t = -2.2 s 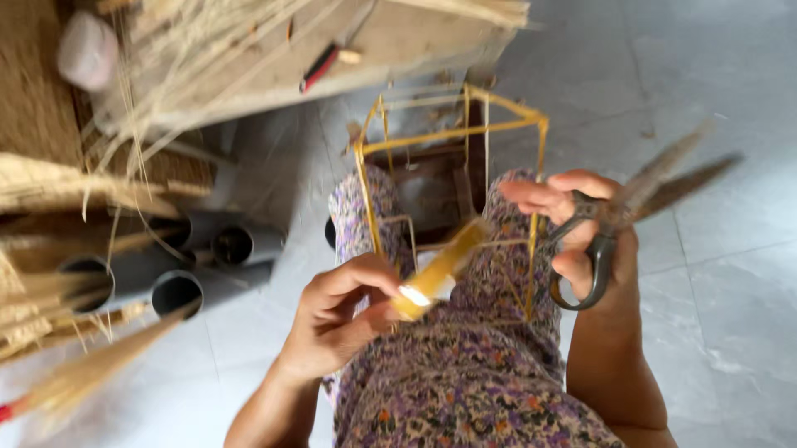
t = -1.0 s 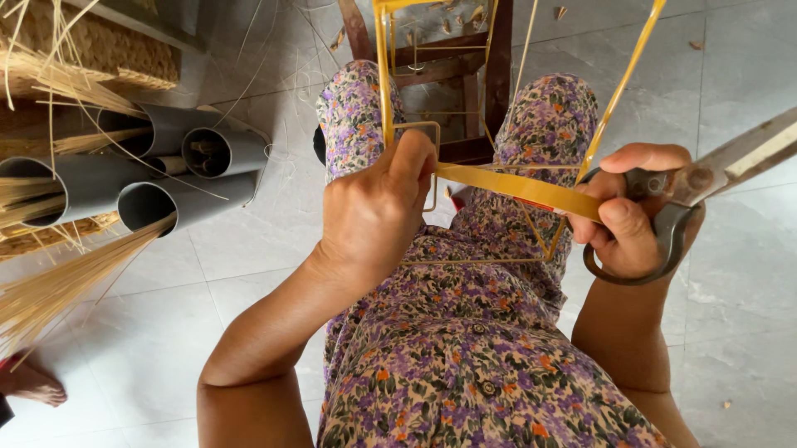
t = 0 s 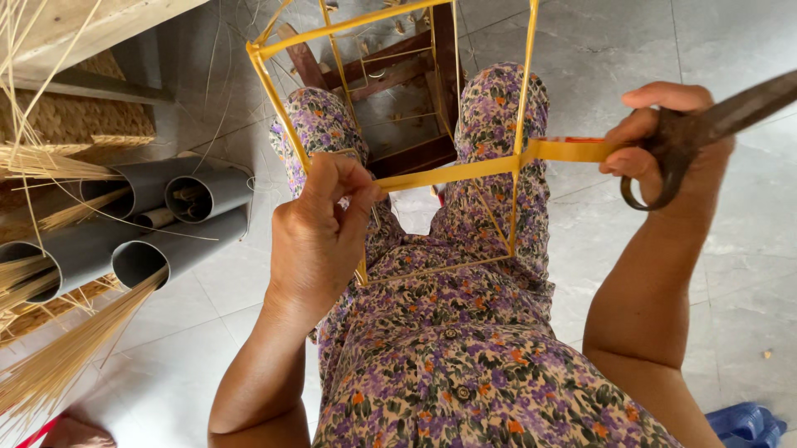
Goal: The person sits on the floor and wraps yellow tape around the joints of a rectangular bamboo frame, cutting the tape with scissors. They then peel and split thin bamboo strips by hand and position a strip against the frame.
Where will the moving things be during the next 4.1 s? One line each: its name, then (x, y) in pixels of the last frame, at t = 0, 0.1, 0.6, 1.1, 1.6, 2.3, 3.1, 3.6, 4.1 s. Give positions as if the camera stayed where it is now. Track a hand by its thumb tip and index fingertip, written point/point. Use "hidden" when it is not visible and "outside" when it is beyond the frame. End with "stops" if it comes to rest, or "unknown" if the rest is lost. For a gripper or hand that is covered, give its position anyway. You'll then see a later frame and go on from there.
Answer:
rectangular frame wrapped in yellow tape: (405, 131) (404, 131) (398, 125) (396, 118) (387, 111) (384, 93) (388, 96) (393, 117) (401, 74)
roll of yellow tape: (575, 149) (570, 151) (561, 155) (561, 154) (583, 156) (569, 139) (571, 123) (389, 114) (106, 100)
large black-handled scissors: (691, 134) (682, 133) (673, 136) (672, 139) (694, 147) (519, 255) (519, 218) (578, 156) (580, 44)
left hand: (367, 187)/(355, 185) (364, 191)/(353, 185) (430, 186)/(443, 164) (498, 168)/(487, 161) (542, 144)/(532, 135) (542, 123)/(548, 127) (544, 112)/(550, 114) unknown
right hand: (610, 156)/(643, 106) (607, 155)/(631, 109) (599, 156)/(615, 117) (594, 153)/(618, 118) (607, 157)/(649, 114) (493, 278)/(496, 231) (498, 232)/(488, 198) (520, 162)/(533, 146) (519, 54)/(521, 29)

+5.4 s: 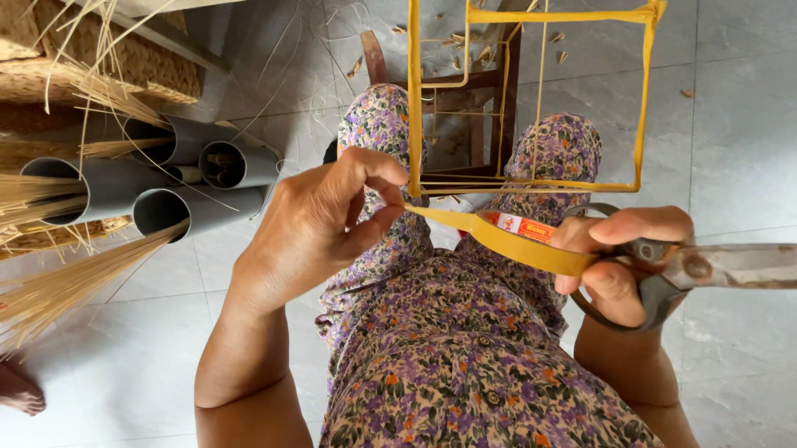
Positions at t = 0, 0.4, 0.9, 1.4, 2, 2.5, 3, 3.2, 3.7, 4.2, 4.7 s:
rectangular frame wrapped in yellow tape: (523, 81) (535, 84) (535, 92) (526, 81) (520, 43) (517, 60) (514, 58) (507, 48) (502, 41) (529, 53) (510, 53)
roll of yellow tape: (529, 241) (540, 228) (663, 263) (683, 204) (666, 191) (657, 191) (668, 196) (691, 194) (640, 136) (690, 169) (675, 167)
large black-handled scissors: (685, 266) (697, 241) outside outside outside (792, 205) outside outside (599, 282) (573, 251) (571, 243)
left hand: (397, 213)/(393, 179) (420, 180)/(408, 164) (420, 208)/(409, 184) (416, 202)/(406, 173) (462, 201)/(511, 164) (591, 200)/(605, 168) (615, 192)/(607, 159) (648, 205)/(670, 185) (594, 173)/(606, 154) (616, 174)/(648, 169) (608, 181)/(631, 160)
right hand: (605, 277)/(616, 234) (602, 255)/(617, 211) (744, 308)/(742, 244) (726, 231)/(781, 182) (712, 208)/(746, 168) (700, 203)/(726, 174) (712, 214)/(753, 184) (712, 207)/(765, 169) (568, 303)/(569, 244) (541, 274)/(544, 226) (543, 262)/(542, 224)

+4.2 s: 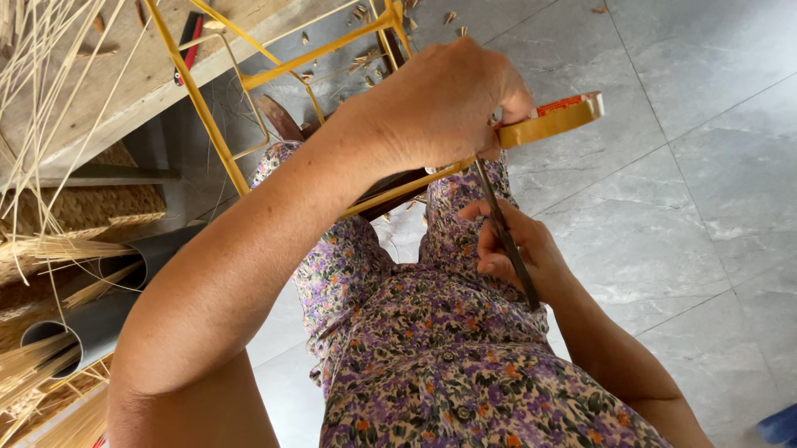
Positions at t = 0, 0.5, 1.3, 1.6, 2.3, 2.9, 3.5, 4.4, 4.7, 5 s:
rectangular frame wrapped in yellow tape: (311, 93) (308, 95) (298, 88) (303, 87) (331, 108) (363, 129) (359, 161) (341, 165) stops
roll of yellow tape: (550, 119) (543, 120) (132, 21) (137, 185) (236, 142) (211, 150) (272, 207) (357, 341) (434, 299) (393, 290)
large black-handled scissors: (502, 230) (501, 223) (486, 201) (543, 165) (462, 42) (537, 41) (556, 221) (617, 256) (549, 266) (510, 270)
left hand: (489, 150)/(514, 134) (491, 157)/(501, 130) (208, 117)/(191, 106) (191, 227)/(181, 217) (264, 166)/(263, 155) (238, 182)/(237, 170) (296, 250)/(297, 235) (320, 400)/(316, 385) (315, 318)/(286, 292) (266, 292)/(224, 264)
right hand: (476, 266)/(470, 215) (477, 253)/(471, 213) (450, 177)/(465, 165) (474, 158)/(481, 131) (413, 66)/(417, 33) (494, 50)/(497, 16) (505, 249)/(495, 214) (539, 269)/(535, 215) (512, 320)/(482, 266) (467, 326)/(448, 263)

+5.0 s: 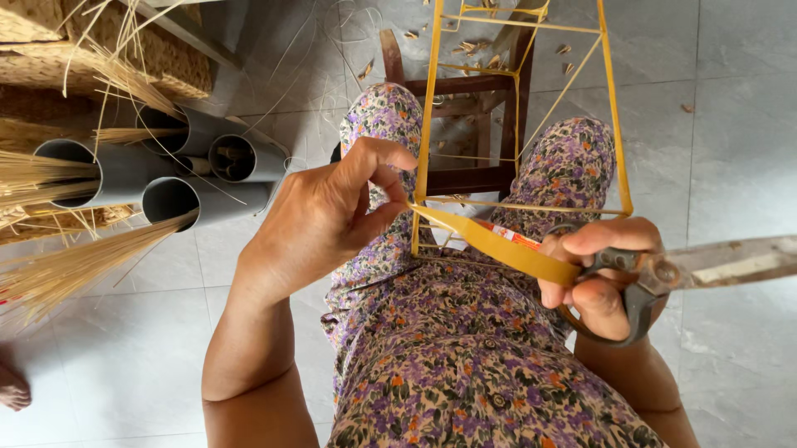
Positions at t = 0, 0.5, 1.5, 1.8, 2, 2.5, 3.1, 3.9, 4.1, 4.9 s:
rectangular frame wrapped in yellow tape: (517, 124) (527, 127) (529, 133) (527, 135) (522, 137) (510, 127) (511, 132) (505, 118) (511, 123) (540, 136)
roll of yellow tape: (521, 251) (537, 247) (667, 238) (646, 235) (638, 235) (632, 233) (635, 234) (646, 215) (674, 237) (772, 121)
large black-handled scissors: (660, 271) (667, 251) (795, 268) (767, 249) (755, 246) (749, 239) (753, 248) (589, 338) (567, 310) (646, 280)
left hand: (397, 205)/(398, 162) (423, 202)/(430, 190) (433, 217)/(432, 203) (446, 223)/(439, 206) (450, 213)/(425, 208) (468, 218)/(491, 174) (586, 239)/(573, 221) (609, 208)/(616, 213) (634, 217)/(636, 226) (775, 121)/(764, 122)
right hand: (593, 304)/(585, 247) (601, 271)/(599, 228) (695, 263)/(747, 226) (679, 254)/(712, 211) (674, 253)/(699, 212) (673, 246)/(688, 211) (674, 247)/(694, 215) (550, 339)/(571, 287) (533, 325)/(543, 277) (599, 249)/(620, 247)

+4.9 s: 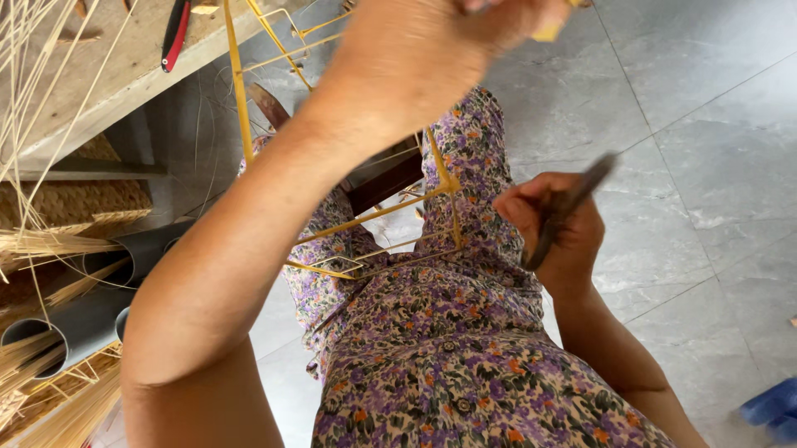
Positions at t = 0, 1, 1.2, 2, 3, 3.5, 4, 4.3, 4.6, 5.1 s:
rectangular frame wrapped in yellow tape: (346, 137) (343, 151) (332, 162) (305, 177) (323, 168) (330, 169) (328, 165) (319, 173) (335, 167) (321, 168)
roll of yellow tape: (548, 12) (205, 197) (193, 203) (389, 248) (500, 154) (488, 126) (481, 140) (482, 146) (480, 146) (503, 147)
large black-handled scissors: (567, 209) (511, 177) (516, 125) (489, 179) (608, 79) (573, 76) (554, 89) (561, 93) (555, 101) (593, 102)
left hand: (549, 11)/(542, 17) (238, 236)/(227, 231) (233, 249)/(221, 241) (331, 272)/(317, 249) (328, 238)/(327, 237) (329, 236)/(325, 224) (370, 221)/(378, 179) (395, 203)/(392, 165) (429, 185)/(425, 165) (452, 157)/(450, 144)
right hand: (510, 198)/(528, 188) (476, 201)/(465, 173) (468, 157)/(465, 139) (444, 237)/(413, 176) (531, 129)/(506, 63) (509, 116)/(517, 59) (500, 127)/(508, 82) (506, 130)/(512, 86) (502, 134)/(510, 89) (515, 140)/(539, 93)

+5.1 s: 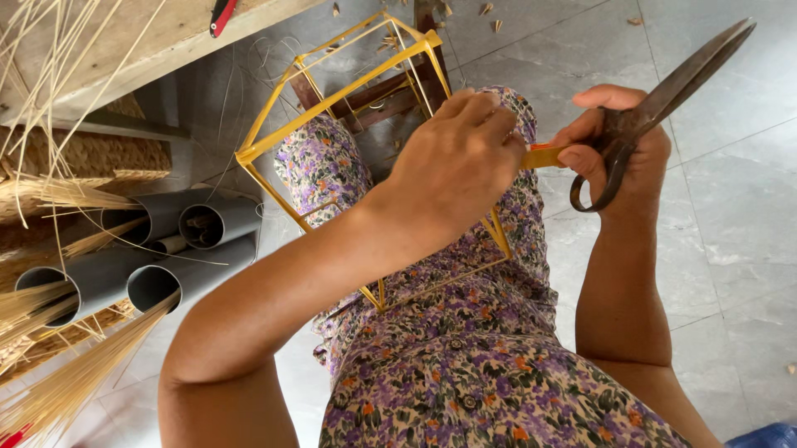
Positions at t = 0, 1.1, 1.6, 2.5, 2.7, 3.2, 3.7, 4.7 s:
rectangular frame wrapped in yellow tape: (374, 156) (372, 155) (374, 154) (377, 172) (385, 158) (388, 66) (401, 90) (409, 100)
roll of yellow tape: (543, 156) (535, 129) (543, 129) (291, 24) (192, 128) (277, 215) (469, 292) (447, 231)
large black-handled scissors: (638, 124) (528, 239) (523, 233) (478, 179) (513, 154) outside (545, 252) (553, 199)
left hand: (500, 160)/(501, 147) (498, 132)/(507, 132) (503, 137)/(506, 141) (328, 113)/(305, 105) (246, 193)/(225, 185) (286, 289)/(269, 267) (408, 319)/(412, 293) (355, 231)/(333, 200)
right hand: (556, 151)/(586, 108) (499, 270)/(502, 217) (493, 249)/(497, 207) (466, 175)/(479, 156) (472, 150)/(476, 127) outside (503, 286)/(489, 228) (503, 245)/(497, 201)

